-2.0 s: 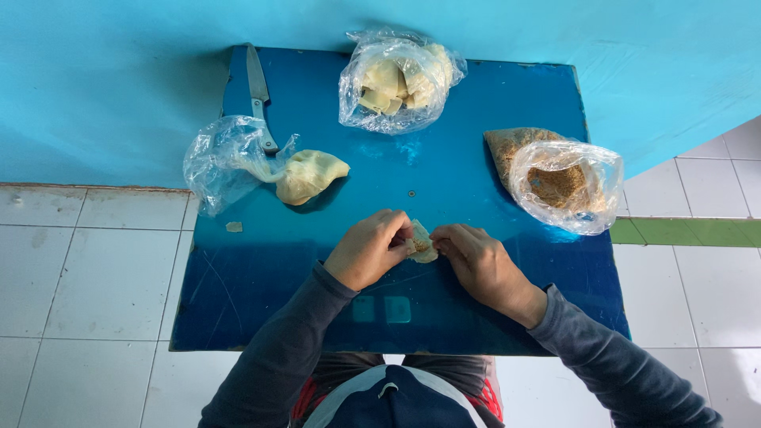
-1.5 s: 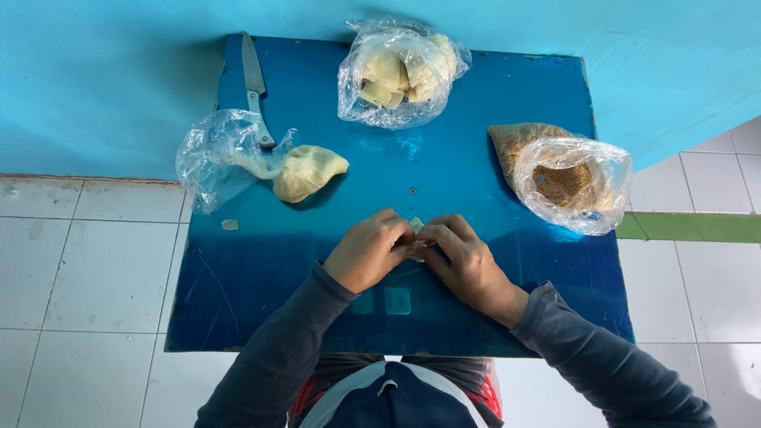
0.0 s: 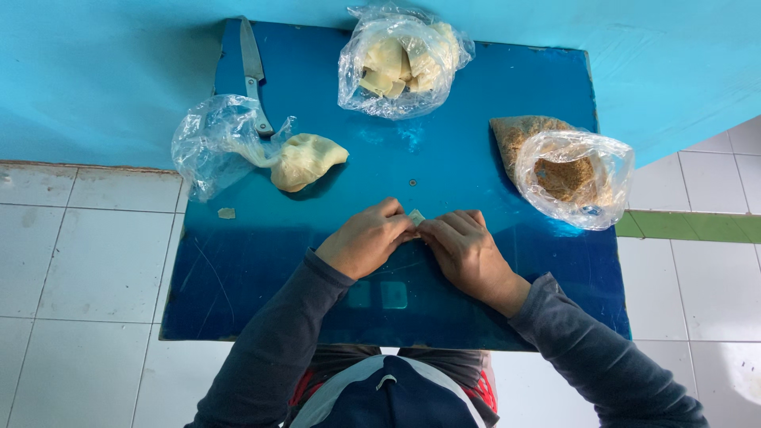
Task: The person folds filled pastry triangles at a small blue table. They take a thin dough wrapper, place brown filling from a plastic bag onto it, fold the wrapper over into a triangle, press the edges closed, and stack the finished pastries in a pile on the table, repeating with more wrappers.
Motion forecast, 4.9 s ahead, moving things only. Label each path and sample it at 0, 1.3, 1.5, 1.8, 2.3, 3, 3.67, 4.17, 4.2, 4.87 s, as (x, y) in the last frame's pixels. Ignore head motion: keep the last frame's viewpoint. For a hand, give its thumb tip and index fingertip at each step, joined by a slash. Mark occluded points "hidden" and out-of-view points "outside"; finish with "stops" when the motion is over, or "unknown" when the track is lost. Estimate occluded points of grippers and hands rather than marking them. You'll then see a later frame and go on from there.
small filled pastry: (415, 224) (417, 226) (414, 220) (414, 218) (412, 220) (415, 205) (694, 261) hidden hidden hidden
left hand: (411, 240)/(411, 230) (413, 232)/(405, 225) (414, 230)/(403, 224) (413, 222)/(400, 218) (410, 223)/(402, 216) (409, 212)/(402, 204) (423, 211)/(417, 188) (422, 210)/(417, 197) (420, 210)/(416, 197) (417, 199)/(413, 188)
right hand: (423, 239)/(420, 230) (420, 241)/(423, 226) (418, 236)/(424, 228) (419, 227)/(421, 220) (417, 223)/(418, 215) (433, 215)/(416, 191) (682, 274)/(682, 266) (543, 296)/(541, 296) (540, 289)/(539, 288) unknown

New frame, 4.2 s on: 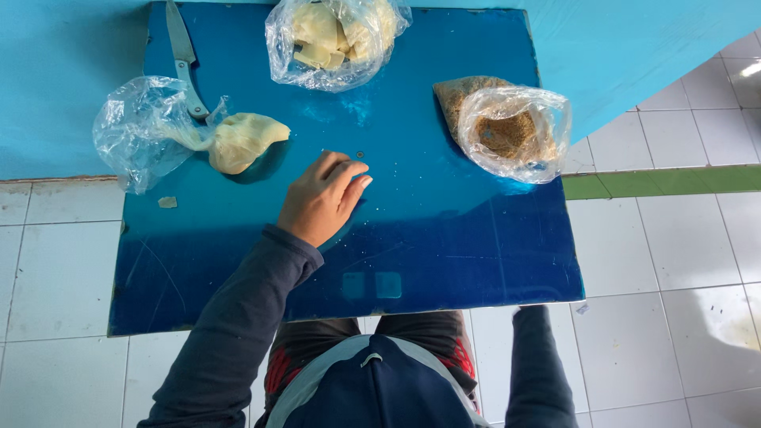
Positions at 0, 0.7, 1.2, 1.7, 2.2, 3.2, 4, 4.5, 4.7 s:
stack of thin dough wrappers: hidden hidden hidden hidden hidden (342, 130) (329, 150) (330, 160) (329, 165)
left hand: (368, 181)/(362, 167) (363, 169)/(358, 159) (353, 156)/(349, 154) (360, 156)/(352, 157) (352, 149)/(342, 122) (313, 137)/(325, 124) (315, 145)/(324, 132) (320, 149)/(308, 131) (329, 151)/(326, 146)

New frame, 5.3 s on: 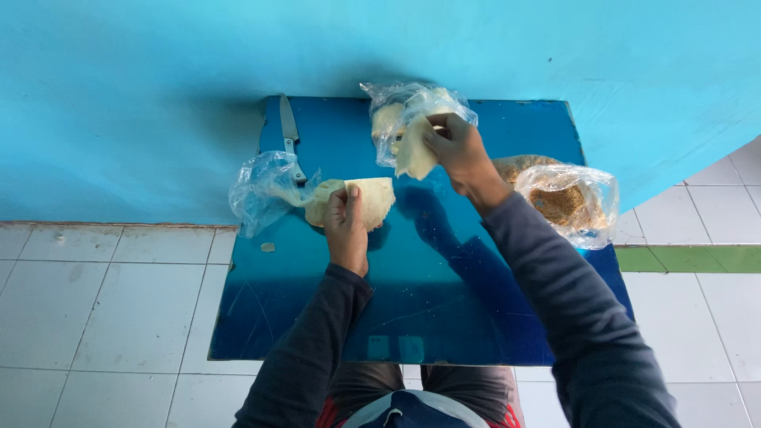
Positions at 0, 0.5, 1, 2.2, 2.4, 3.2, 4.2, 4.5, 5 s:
stack of thin dough wrappers: (370, 201) (381, 196) (415, 198) (399, 214) (397, 223) (387, 236) (389, 247) (389, 238) (389, 237)
bunch of thin dough wrappers: (415, 149) (417, 141) (420, 133) stops
thin dough wrapper: hidden hidden hidden hidden hidden (421, 206) (405, 202) stops
left hand: (353, 187)/(362, 190) (358, 187)/(371, 177) (382, 214)/(408, 193) (384, 204)/(397, 209) (393, 217)/(394, 214) (380, 230)/(378, 233) (383, 237)/(382, 239) (378, 231)/(386, 234) (381, 234)/(387, 233)
right hand: (420, 126)/(419, 120) (400, 112)/(403, 110) (410, 211)/(416, 188) (413, 228)/(411, 214) (415, 227)/(407, 219) (440, 200)/(434, 199) (412, 223)/(405, 209) (396, 259)/(395, 230) (405, 244)/(398, 232)

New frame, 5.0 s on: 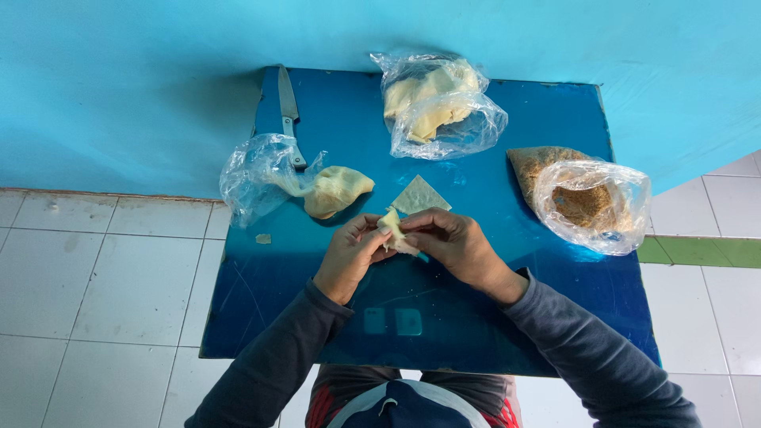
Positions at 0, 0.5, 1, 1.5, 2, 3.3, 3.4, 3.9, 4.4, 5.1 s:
stack of thin dough wrappers: (395, 232) (393, 237) (388, 235) (388, 234) (392, 232) (395, 239) (396, 240) (386, 234) (379, 229) (381, 230)
thin dough wrapper: hidden (411, 226) (417, 198) (414, 199) (414, 203) (419, 200) (419, 200) (419, 200) hidden hidden
thin dough wrapper: hidden hidden hidden hidden hidden (414, 234) (417, 227) (454, 182) (416, 204) (418, 207)
left hand: (387, 228)/(393, 226) (390, 233)/(391, 231) (381, 228)/(383, 225) (383, 229)/(383, 225) (381, 225)/(387, 228) (396, 236)/(392, 237) (393, 232)/(391, 233) (381, 225)/(379, 224) (374, 221)/(375, 219) (376, 220)/(376, 218)
right hand: (413, 241)/(405, 227) (424, 222)/(417, 214) (439, 199)/(430, 187) (423, 225)/(411, 205) (423, 219)/(418, 203) (419, 232)/(414, 227) (427, 222)/(421, 217) (469, 175)/(468, 168) (426, 226)/(416, 208) (419, 237)/(410, 219)

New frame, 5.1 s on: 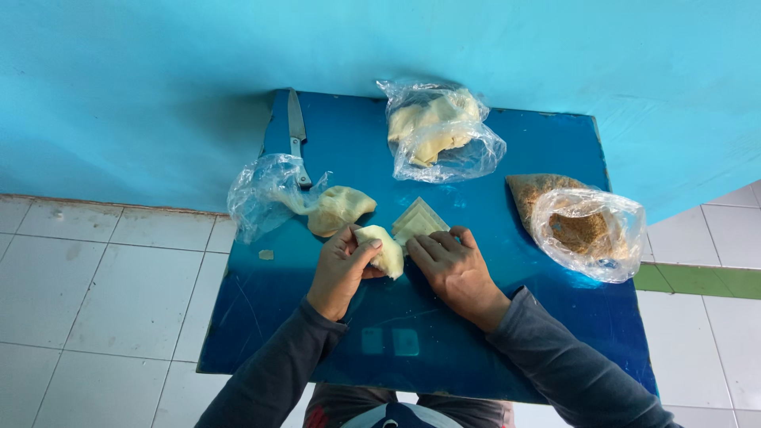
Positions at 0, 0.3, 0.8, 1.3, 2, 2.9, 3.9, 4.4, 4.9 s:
stack of thin dough wrappers: (382, 250) (390, 251) (398, 246) (396, 261) (394, 260) (383, 249) (397, 249) (404, 256) (398, 251)
thin dough wrapper: hidden hidden hidden (414, 251) (435, 242) (419, 235) stops
left hand: (377, 240)/(378, 238) (380, 243)/(382, 244) (386, 246)/(399, 246) (395, 256)/(397, 250) (390, 251)/(391, 247) (374, 240)/(375, 237) (394, 252)/(399, 248) (398, 257)/(393, 255) (387, 249)/(393, 249)
right hand: (419, 258)/(411, 240) (425, 249)/(425, 235) (404, 270)/(408, 245) (422, 252)/(416, 241) (450, 231)/(441, 226) (423, 265)/(413, 252) (410, 267)/(409, 254) (426, 247)/(418, 241) (412, 269)/(406, 248)

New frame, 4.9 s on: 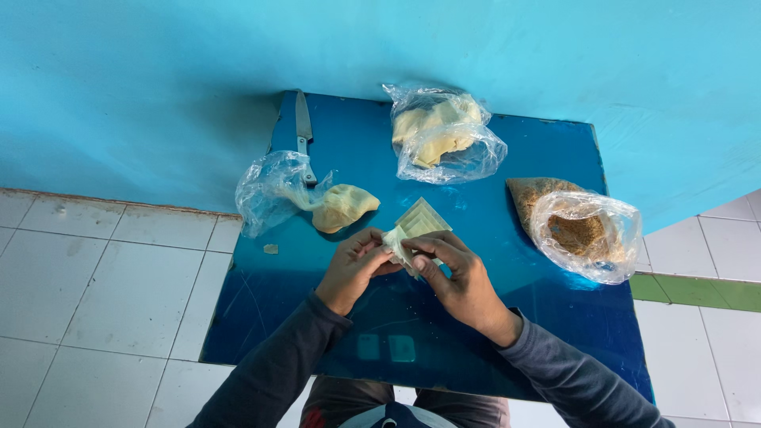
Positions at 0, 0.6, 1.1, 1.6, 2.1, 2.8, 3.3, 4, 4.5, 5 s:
stack of thin dough wrappers: (400, 248) (403, 247) (402, 255) (397, 254) (388, 253) (379, 248) (381, 248) (384, 249) (404, 253) (404, 247)
thin dough wrapper: hidden hidden hidden (414, 247) (436, 240) (419, 241) (419, 239) (420, 247) (427, 239) (427, 239)
left hand: (388, 246)/(395, 247) (397, 257)/(403, 249) (409, 270)/(401, 259) (399, 257)/(392, 252) (379, 246)/(377, 245) (371, 238)/(368, 234) (372, 238)/(369, 235) (377, 240)/(375, 235) (394, 252)/(400, 251) (402, 263)/(406, 256)
right hand: (413, 265)/(408, 245) (410, 270)/(414, 249) (418, 263)/(420, 252) (419, 259)/(418, 244) (457, 229)/(452, 222) (425, 261)/(419, 244) (421, 266)/(414, 251) (415, 263)/(418, 243) (401, 282)/(410, 249) (412, 273)/(413, 255)

